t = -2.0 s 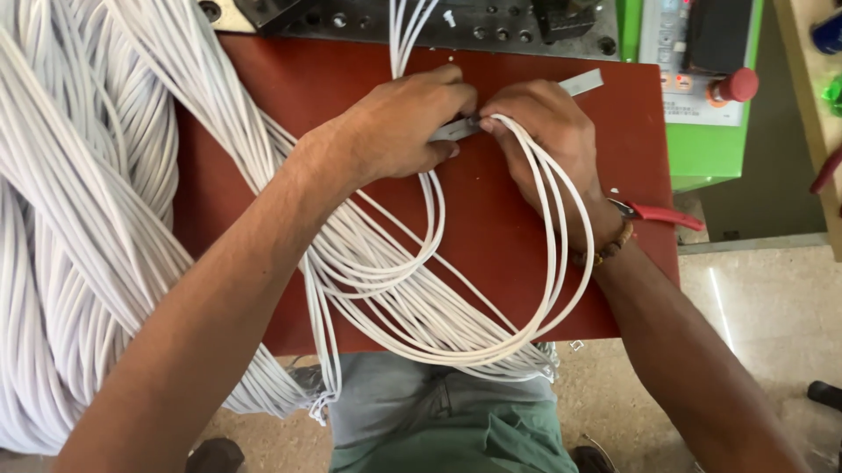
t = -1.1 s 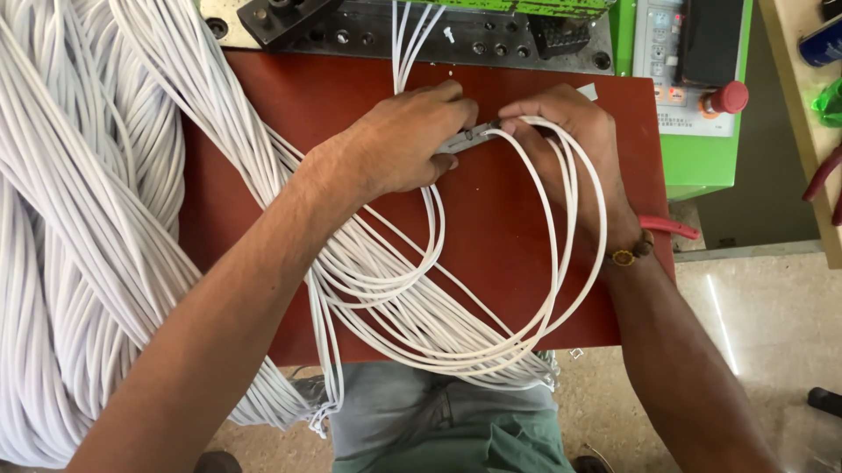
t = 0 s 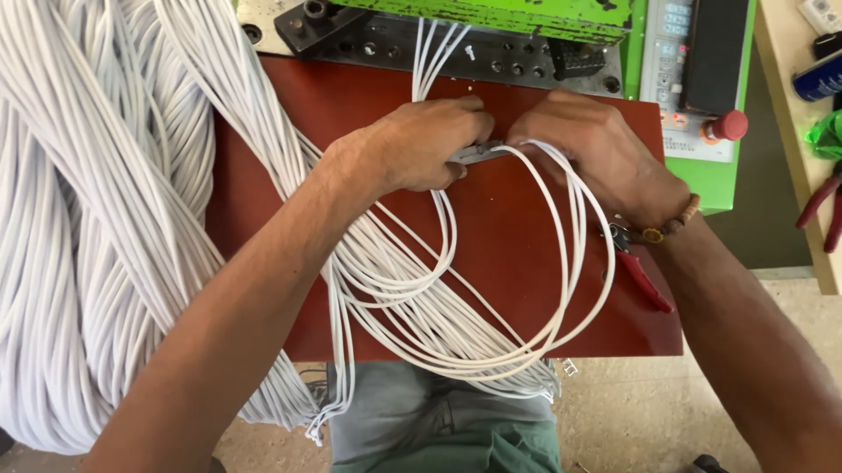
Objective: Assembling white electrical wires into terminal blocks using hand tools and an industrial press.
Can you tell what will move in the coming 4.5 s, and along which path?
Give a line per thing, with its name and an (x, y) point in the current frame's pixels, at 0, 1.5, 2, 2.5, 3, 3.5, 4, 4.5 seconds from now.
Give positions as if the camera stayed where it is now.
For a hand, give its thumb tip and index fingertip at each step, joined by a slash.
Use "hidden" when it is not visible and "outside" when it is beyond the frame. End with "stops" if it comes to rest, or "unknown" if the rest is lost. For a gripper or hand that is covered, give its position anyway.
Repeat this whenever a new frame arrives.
grey slotted metal bar: (492, 148) (506, 152) (514, 148) (515, 149) (515, 150) (526, 148) stops
red-handled wire cutters: (635, 267) (635, 267) (635, 267) (635, 267) (635, 267) (635, 267) (703, 134) outside
right hand: (527, 153)/(519, 138) (548, 151)/(549, 135) (555, 151)/(557, 132) (573, 148)/(575, 137) (573, 145)/(568, 137) (600, 193)/(605, 156) (675, 159)/(679, 121) (611, 8)/outside

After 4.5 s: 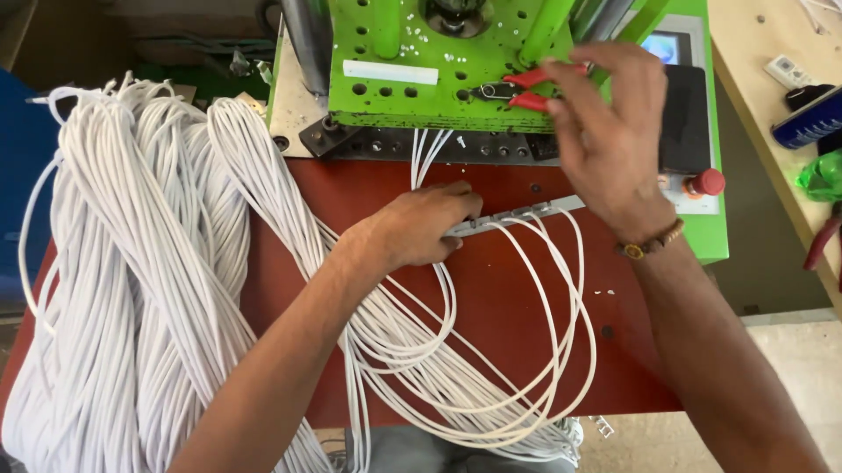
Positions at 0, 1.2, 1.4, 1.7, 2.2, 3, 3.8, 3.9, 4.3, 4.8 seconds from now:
grey slotted metal bar: (513, 217) (507, 222) (506, 223) (506, 222) (506, 224) (506, 225) (504, 226) (504, 228) stops
red-handled wire cutters: (529, 89) (549, 83) stops
set of four white wires: (570, 335) (570, 340) (570, 339) (571, 340) (571, 339) (569, 340) (563, 340) (561, 342) (561, 350) (561, 350)
left hand: (451, 247)/(468, 222) (465, 254)/(459, 221) (463, 252)/(456, 221) (462, 252)/(456, 221) (461, 251)/(455, 222) (462, 252)/(455, 223) (470, 263)/(454, 231) (474, 265)/(458, 224) (464, 227)/(454, 180) (454, 220)/(445, 181)
right hand: (555, 108)/(547, 79) (550, 191)/(541, 186) (551, 191)/(541, 186) (551, 191)/(541, 186) (552, 190)/(541, 186) (551, 192)/(540, 187) (547, 191)/(537, 186) (549, 186)/(539, 179) (512, 131)/(521, 103) (440, 82)/(455, 73)

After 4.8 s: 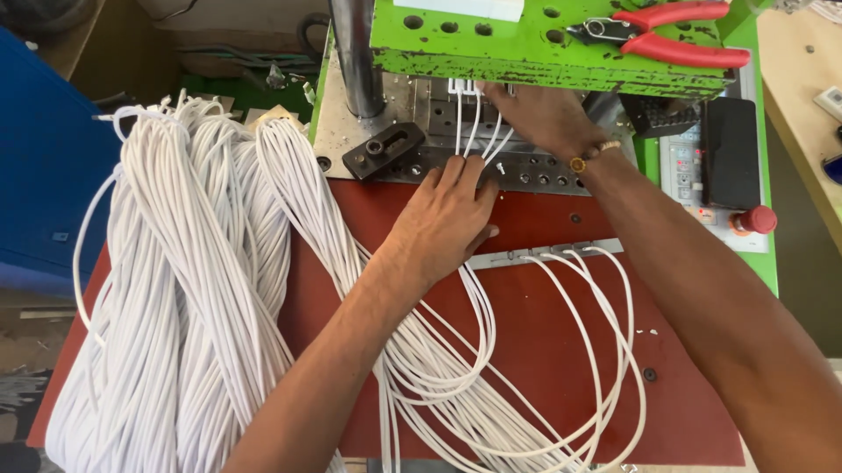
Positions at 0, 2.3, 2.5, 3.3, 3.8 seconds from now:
grey slotted metal bar: hidden (541, 222) (521, 231) stops
set of four white wires: (612, 384) (612, 384) (622, 378) (599, 384) (494, 316)
right hand: (478, 86)/(492, 77) (607, 222)/(611, 211) (638, 256)/(624, 233) (623, 264)/(599, 240) (545, 98)/(542, 93)

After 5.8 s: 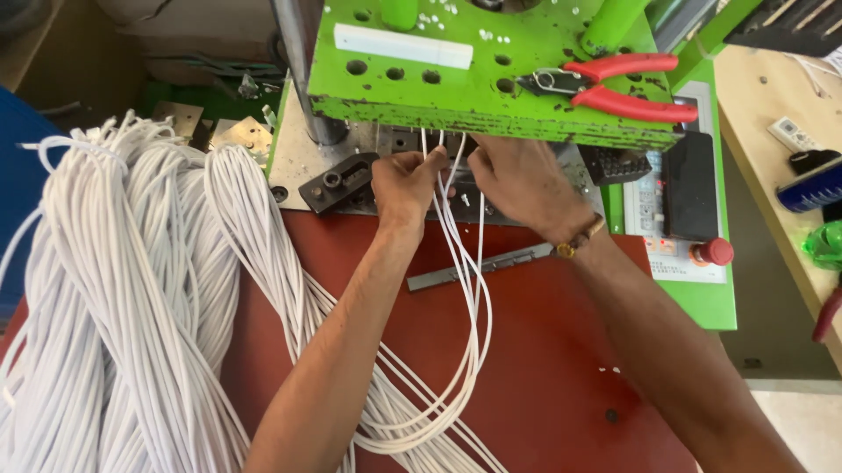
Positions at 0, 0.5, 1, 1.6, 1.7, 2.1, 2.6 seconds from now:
left hand: (442, 148)/(446, 171) (431, 143)/(442, 171) (427, 142)/(438, 164) (449, 144)/(446, 181) (447, 145)/(445, 183) (439, 136)/(419, 171) (448, 173)/(447, 137)
right hand: (477, 154)/(469, 135) (448, 167)/(436, 131) (487, 145)/(494, 148) (492, 158)/(491, 135) (493, 156)/(492, 137) (469, 155)/(480, 147) (471, 158)/(477, 141)

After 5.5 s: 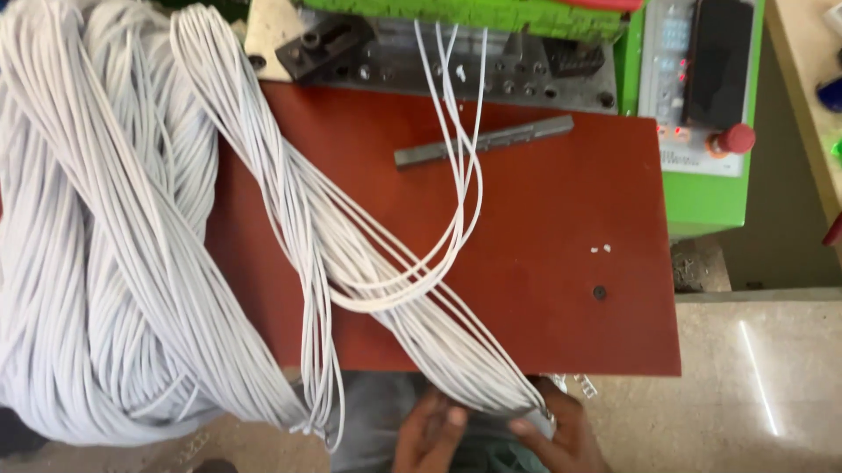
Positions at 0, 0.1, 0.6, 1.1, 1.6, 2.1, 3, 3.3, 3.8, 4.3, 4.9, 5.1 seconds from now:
grey slotted metal bar: (484, 141) (484, 141) (484, 141) (484, 141) (484, 141) (484, 141) (484, 141) (499, 128) (518, 172) (500, 174) (486, 170) (503, 170)
set of four white wires: hidden (469, 398) (450, 406) (536, 385) (451, 431) (451, 445) (580, 285) (583, 289) (597, 309) (587, 315) (570, 319) (588, 306)
left hand: (457, 410)/(459, 375) (481, 410)/(481, 394) (462, 423)/(462, 417) (549, 415)/(552, 421) outside/(632, 465) (666, 436)/(659, 422) (533, 209)/(513, 185) (454, 149)/(458, 93) (486, 201)/(487, 172) stops
right hand: (525, 405)/(518, 375) (513, 415)/(509, 388) (542, 400)/(560, 365) (755, 468)/(739, 453) outside/(679, 435) (694, 395)/(624, 339) (580, 147)/(578, 136) (560, 155)/(567, 144) (540, 174)/(542, 155) (512, 176)/(507, 162) (503, 173)/(498, 163) (533, 172)/(542, 136)

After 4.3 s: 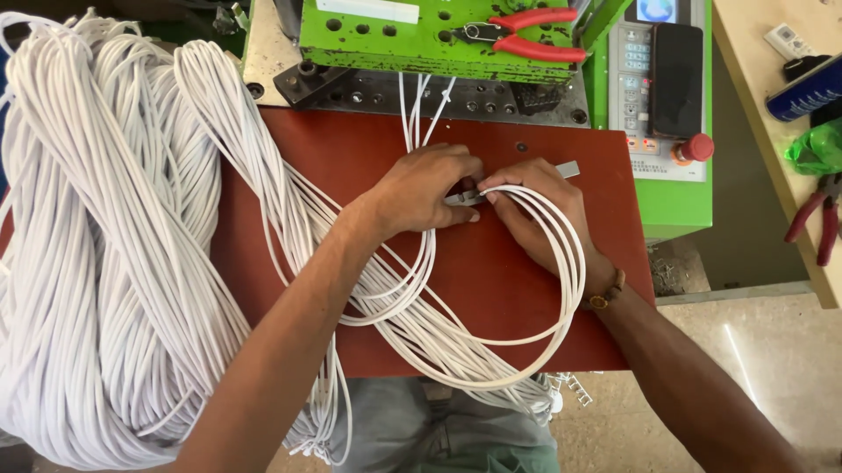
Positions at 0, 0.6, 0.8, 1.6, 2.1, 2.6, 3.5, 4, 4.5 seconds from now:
right hand: (492, 195)/(487, 184) (484, 194)/(479, 185) (510, 191)/(515, 160) (518, 187)/(508, 158) (518, 187)/(518, 166) (539, 183)/(539, 157) (541, 172)/(534, 176) (516, 199)/(515, 179) (501, 205)/(506, 186)

